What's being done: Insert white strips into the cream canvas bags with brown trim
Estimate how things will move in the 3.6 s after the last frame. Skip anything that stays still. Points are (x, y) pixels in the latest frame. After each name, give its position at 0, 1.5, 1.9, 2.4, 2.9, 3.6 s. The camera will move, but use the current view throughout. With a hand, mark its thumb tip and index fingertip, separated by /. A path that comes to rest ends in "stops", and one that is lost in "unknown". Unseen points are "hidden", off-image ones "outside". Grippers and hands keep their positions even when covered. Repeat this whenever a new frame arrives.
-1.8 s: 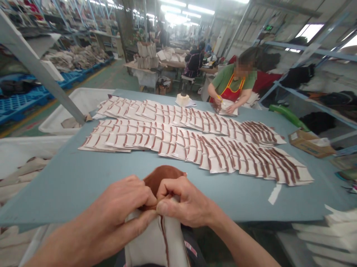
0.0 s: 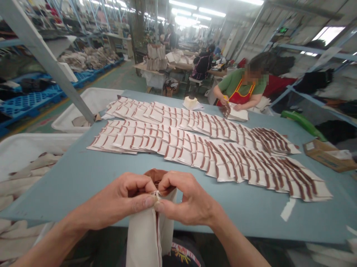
cream canvas bag with brown trim: (150, 226) (143, 222) (139, 221) (127, 223) (112, 224) (90, 230)
left hand: (161, 199)/(144, 209) (150, 193)/(145, 210) (149, 191)/(139, 205) (132, 194)/(126, 213) (120, 199)/(112, 217) (108, 194)/(91, 215)
right hand: (154, 203)/(165, 202) (156, 195)/(158, 200) (153, 190)/(156, 198) (138, 196)/(137, 201) (136, 193)/(133, 205) (120, 192)/(117, 206)

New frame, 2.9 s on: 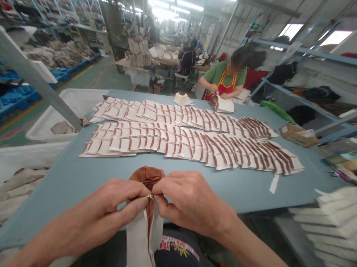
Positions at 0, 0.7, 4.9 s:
cream canvas bag with brown trim: (144, 222) (126, 232) (220, 193)
white fabric strip: (274, 184) (274, 184) (256, 155)
left hand: (145, 198)/(141, 217) (134, 196)/(121, 218) (214, 179)/(210, 167)
right hand: (160, 190)/(159, 202) (146, 192)/(145, 205) (242, 171)/(230, 179)

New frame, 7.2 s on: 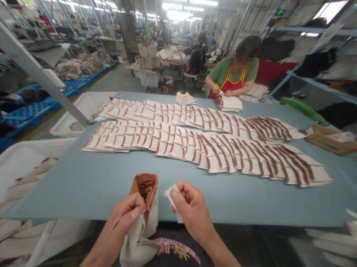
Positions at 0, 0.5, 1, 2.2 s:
cream canvas bag with brown trim: (142, 221) (135, 228) (137, 243) (103, 254)
white fabric strip: (173, 197) (157, 215) (160, 223) (140, 224)
left hand: (142, 204)/(135, 221) (148, 205)/(148, 194) (151, 211)/(139, 226) (112, 207)/(102, 221)
right hand: (166, 187)/(172, 200) (147, 205)/(159, 214) (151, 208)/(158, 223) (135, 212)/(146, 221)

